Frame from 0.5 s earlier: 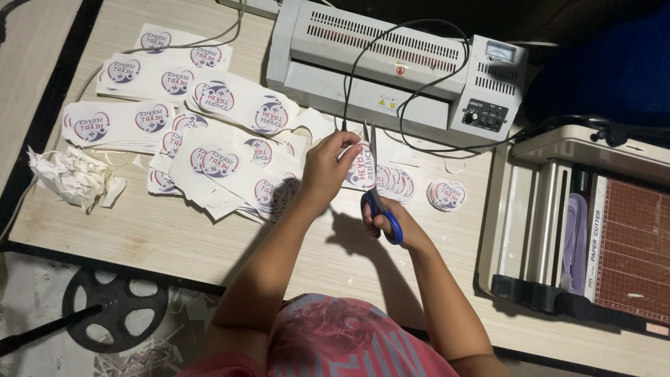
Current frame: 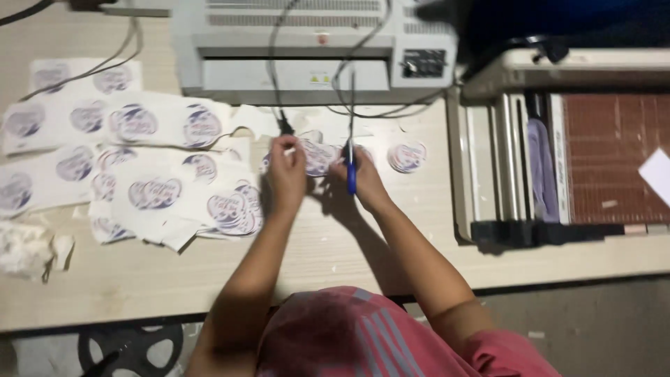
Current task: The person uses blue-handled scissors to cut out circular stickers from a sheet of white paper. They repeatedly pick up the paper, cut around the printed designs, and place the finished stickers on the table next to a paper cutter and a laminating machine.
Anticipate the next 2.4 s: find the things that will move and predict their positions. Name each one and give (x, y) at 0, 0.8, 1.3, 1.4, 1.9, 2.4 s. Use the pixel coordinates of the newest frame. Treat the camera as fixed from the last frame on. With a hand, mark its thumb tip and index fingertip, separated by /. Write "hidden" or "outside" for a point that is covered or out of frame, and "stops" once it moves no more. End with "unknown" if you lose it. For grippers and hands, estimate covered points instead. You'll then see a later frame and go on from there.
blue-handled scissors: (351, 152) (428, 129) (333, 147) (323, 151) (329, 133) (358, 129)
cut-out heart logo sticker: (290, 156) (403, 148) (412, 165) stops
white printed sticker strip: (305, 158) (305, 158) (313, 171) (310, 174) (314, 175) (319, 168)
left hand: (302, 147)/(297, 142) (409, 156)/(409, 146) (316, 166)/(313, 161) (314, 180)/(309, 164) (302, 174)/(304, 174) (304, 172)/(299, 175)
right hand: (332, 165)/(340, 155) (429, 152)/(435, 142) (341, 163)/(344, 147) (328, 165)/(333, 153) (322, 153)/(329, 145) (341, 146)/(351, 145)

